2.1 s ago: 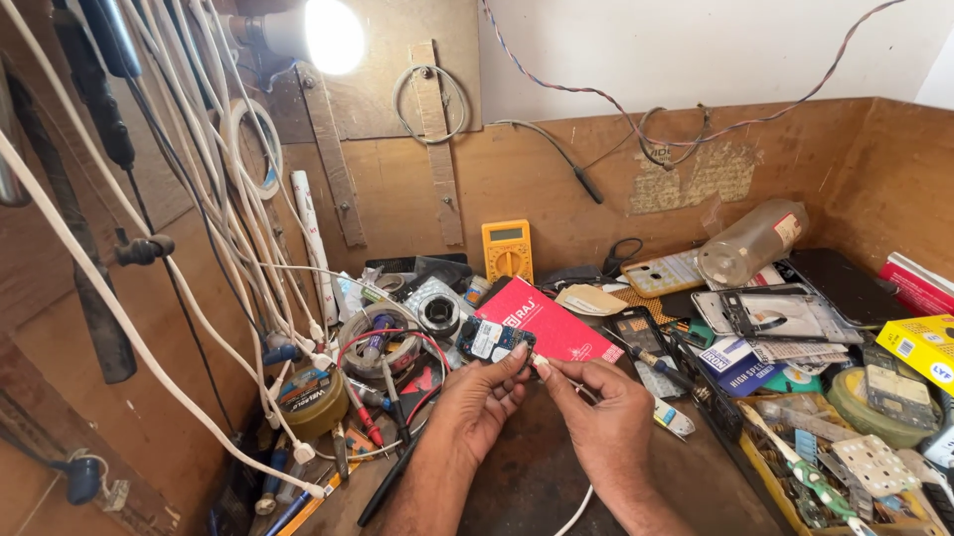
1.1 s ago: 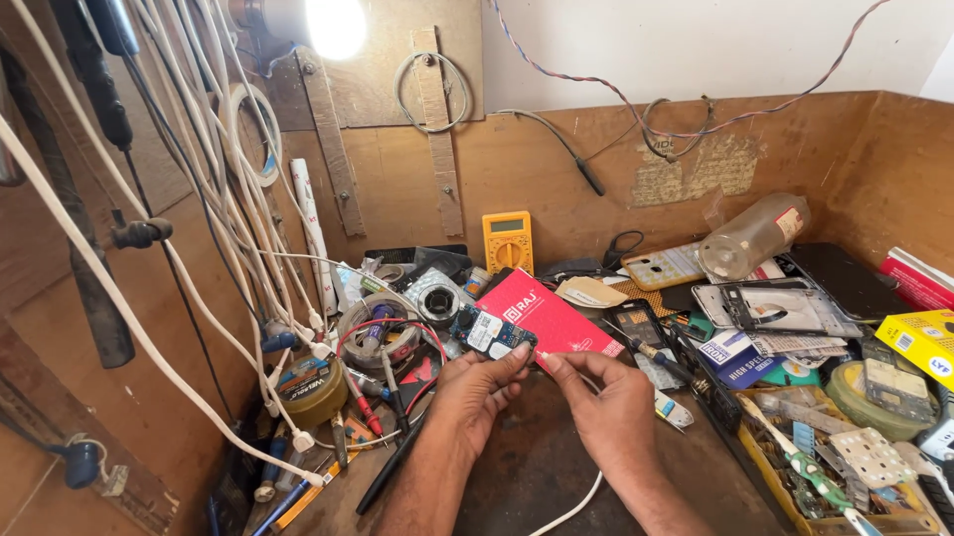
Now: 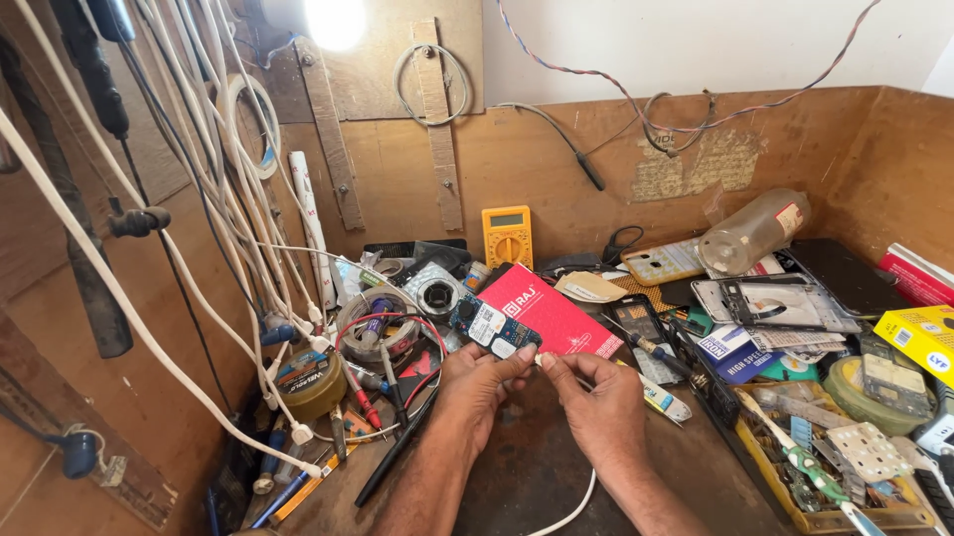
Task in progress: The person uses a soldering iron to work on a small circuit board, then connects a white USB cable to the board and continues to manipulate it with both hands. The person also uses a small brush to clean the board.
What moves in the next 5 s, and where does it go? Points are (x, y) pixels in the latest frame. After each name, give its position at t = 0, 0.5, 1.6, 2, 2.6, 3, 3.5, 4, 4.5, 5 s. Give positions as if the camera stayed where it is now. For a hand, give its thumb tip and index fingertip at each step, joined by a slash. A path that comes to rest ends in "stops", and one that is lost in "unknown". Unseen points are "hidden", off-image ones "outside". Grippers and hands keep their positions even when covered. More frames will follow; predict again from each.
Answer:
white USB cable: (584, 500) (593, 500) (591, 423) (499, 426) (494, 421) (490, 422) (493, 425) (543, 419) (545, 430) (545, 438)
left hand: (531, 351)/(522, 341) (531, 350)/(516, 340) (510, 350)/(518, 329) (499, 369)/(537, 322) (497, 370)/(533, 321) (485, 363)/(532, 316) (493, 361)/(531, 316) (520, 347)/(515, 323) stops
right hand: (547, 360)/(547, 370) (543, 363)/(545, 358) (617, 327)/(586, 350) (605, 329)/(578, 353) (600, 332)/(574, 358) (598, 333)/(573, 359) (597, 332)/(573, 359) (578, 340)/(550, 381) (540, 367)/(528, 384) (540, 368)/(530, 385)

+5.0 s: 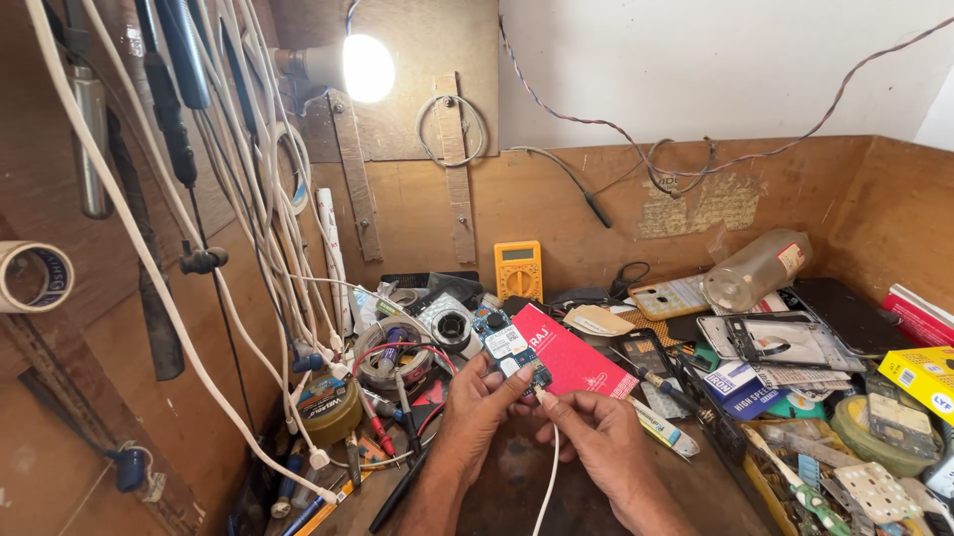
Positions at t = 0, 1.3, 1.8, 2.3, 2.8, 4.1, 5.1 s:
small blue phone circuit board: (508, 348) (508, 355) (515, 347) (465, 312) (473, 300) (556, 363) (516, 361)
white USB cable: (553, 469) (555, 481) (559, 484) (525, 438) (470, 453) (478, 366) hidden
left hand: (528, 371)/(524, 358) (535, 388)/(522, 371) (535, 388)/(526, 367) (487, 340)/(479, 322) (486, 343)/(486, 317) (570, 403)/(563, 377) (501, 355)/(522, 342)
right hand: (549, 399)/(539, 416) (541, 404)/(536, 424) (540, 409)/(538, 432) (535, 354)/(537, 378) (485, 275)/(482, 288) (573, 379)/(567, 383) (585, 363)/(584, 369)

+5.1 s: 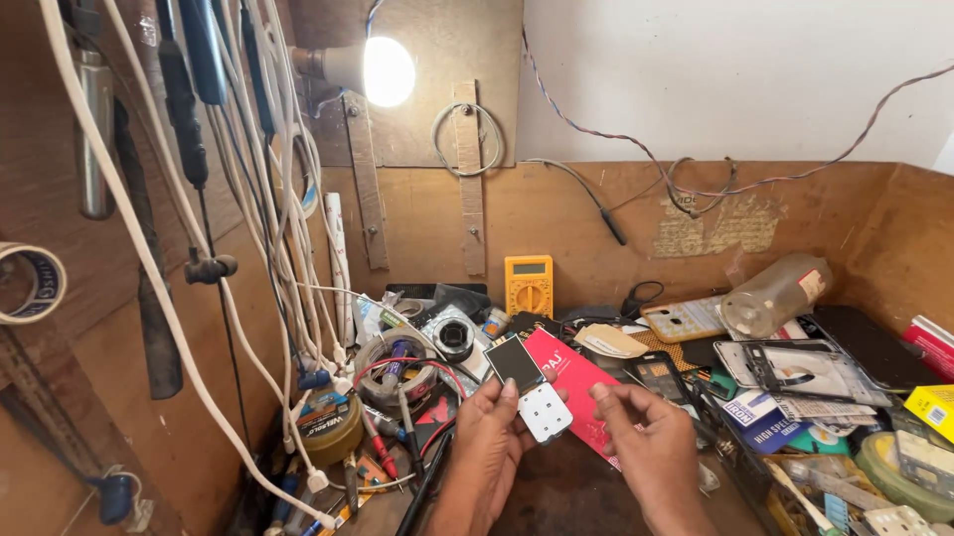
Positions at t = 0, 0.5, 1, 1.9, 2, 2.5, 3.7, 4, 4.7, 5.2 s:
small blue phone circuit board: (528, 387) (534, 387) (535, 387) (523, 388) (523, 384) (518, 382) (557, 400) (608, 399) (588, 388) (719, 384)
left hand: (512, 379)/(535, 367) (517, 381)/(534, 378) (518, 382)/(535, 380) (507, 371)/(515, 354) (498, 370)/(514, 359) (488, 371)/(507, 358) (544, 400)/(554, 388) (536, 389)/(555, 386) (714, 395)/(706, 374) (626, 344)/(627, 336)
right hand: (600, 392)/(598, 397) (576, 410)/(571, 408) (574, 412)/(570, 409) (567, 425)/(576, 399) (562, 428)/(580, 385) (551, 438)/(573, 382) (552, 432)/(575, 395) (592, 420)/(626, 396) (624, 420)/(637, 391) (688, 398)/(750, 378)

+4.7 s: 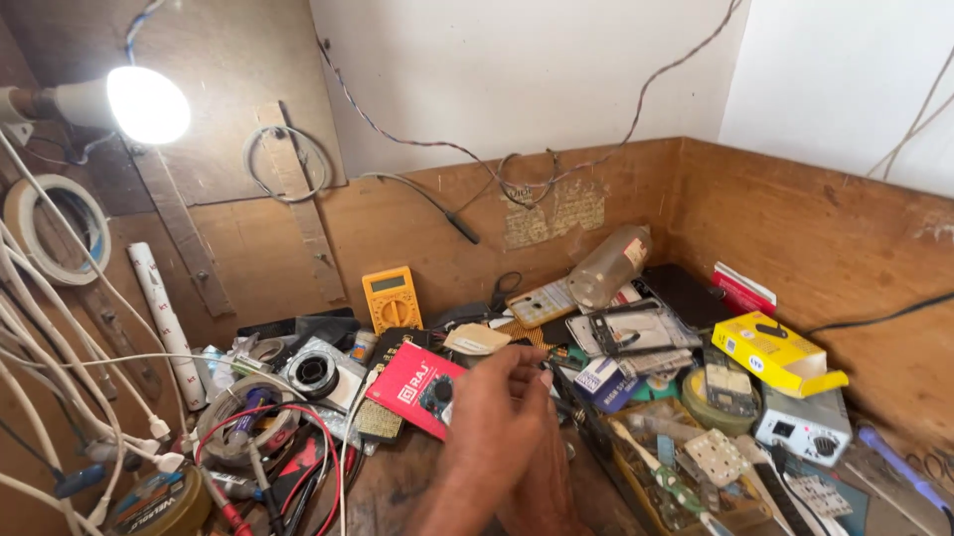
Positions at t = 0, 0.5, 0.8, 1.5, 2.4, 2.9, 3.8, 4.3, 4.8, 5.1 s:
small blue phone circuit board: (441, 398) (546, 366) (584, 357) (581, 357) (492, 389) (423, 420) (433, 445) (429, 443) (431, 457) (432, 460)
phone front housing with keypad: hidden hidden hidden (524, 349) (412, 442) (425, 459) (432, 442) (430, 441) (431, 455) (432, 458)
left hand: (542, 377)/(536, 359) (476, 344)/(478, 335) (525, 357)/(522, 332) (520, 306)/(506, 303) (350, 396)/(401, 390) (362, 397)/(389, 378) (372, 407)/(411, 386) stops
right hand: (477, 419)/(489, 387) (524, 385)/(569, 354) (556, 373)/(602, 350) (554, 369)/(598, 348) (484, 402)/(508, 371) (415, 437)/(444, 402) (419, 475)/(443, 440) (430, 511)/(466, 465) (436, 525)/(470, 478) (441, 514)/(463, 467)

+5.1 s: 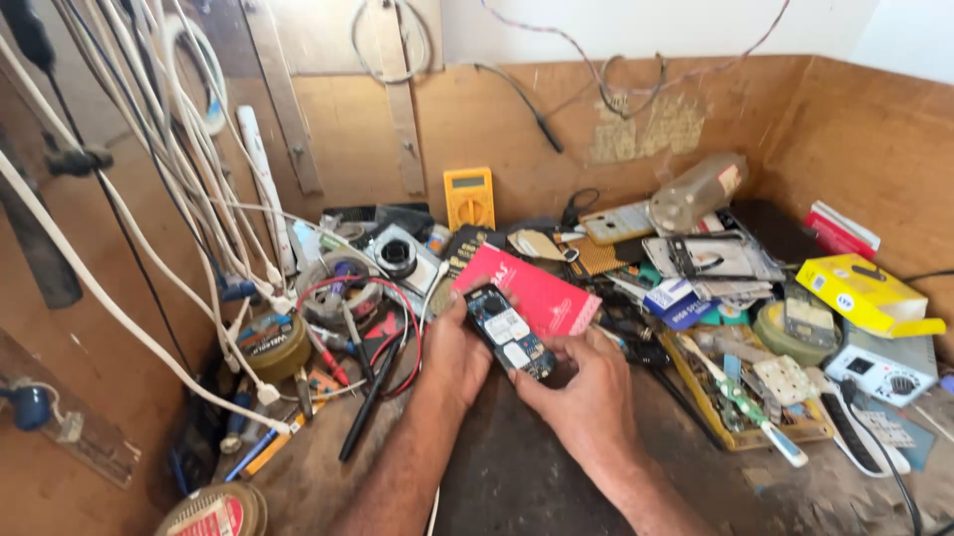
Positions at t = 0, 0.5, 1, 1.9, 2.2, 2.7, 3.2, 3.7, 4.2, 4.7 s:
left hand: (452, 286)/(489, 274) (454, 289)/(492, 277) (454, 290)/(488, 277) (454, 287)/(492, 279) (456, 287)/(494, 279) (494, 295)/(497, 279) (506, 307)/(493, 280) (500, 306)/(493, 285) (506, 302)/(501, 285) (510, 306)/(503, 290)
right hand: (520, 372)/(543, 337) (518, 370)/(547, 338) (514, 372)/(543, 341) (514, 373)/(545, 346) (515, 374)/(547, 344) (514, 373)/(546, 345) (507, 380)/(543, 336) (547, 337)/(560, 321) (541, 346)/(537, 356) (540, 345)/(539, 358)

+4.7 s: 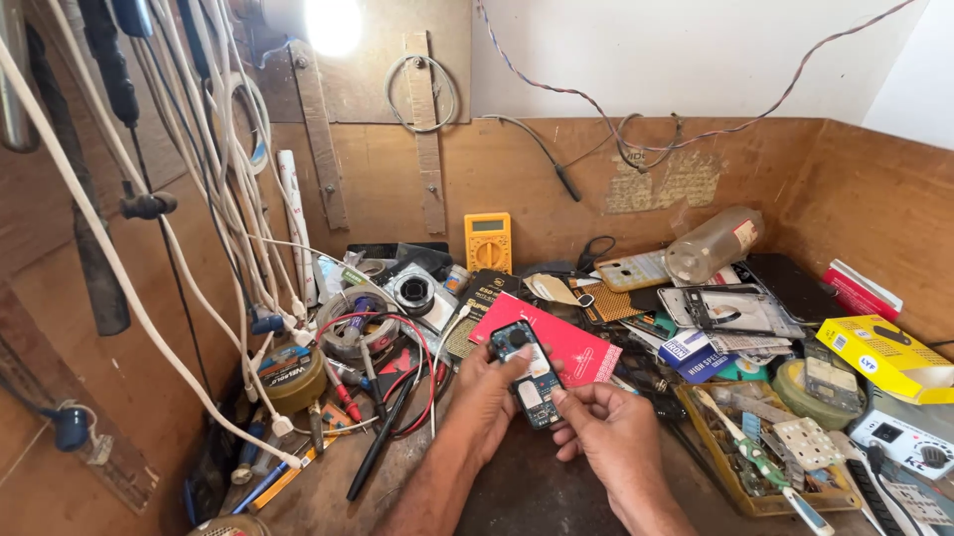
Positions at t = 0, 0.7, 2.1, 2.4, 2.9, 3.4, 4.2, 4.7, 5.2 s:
phone front housing with keypad: (528, 374) (530, 376) (528, 381) (535, 391) (523, 375) (525, 371) stops
black phone back frame: (641, 375) (641, 376) (624, 413) (601, 421) (568, 372) (582, 355) (530, 365) stops
left hand: (529, 353)/(522, 336) (531, 362)/(533, 344) (551, 351)/(547, 345) (579, 384)/(568, 361) (553, 357)/(536, 338) (482, 319)/(532, 330) (466, 324)/(523, 329) (487, 328)/(529, 334) (509, 328)/(528, 333)
right hand: (557, 394)/(555, 406) (628, 394)/(649, 380) (651, 359)/(632, 359) (599, 346)/(590, 346) (562, 380)/(585, 363) (568, 378)/(604, 361) (521, 395)/(555, 356) stops

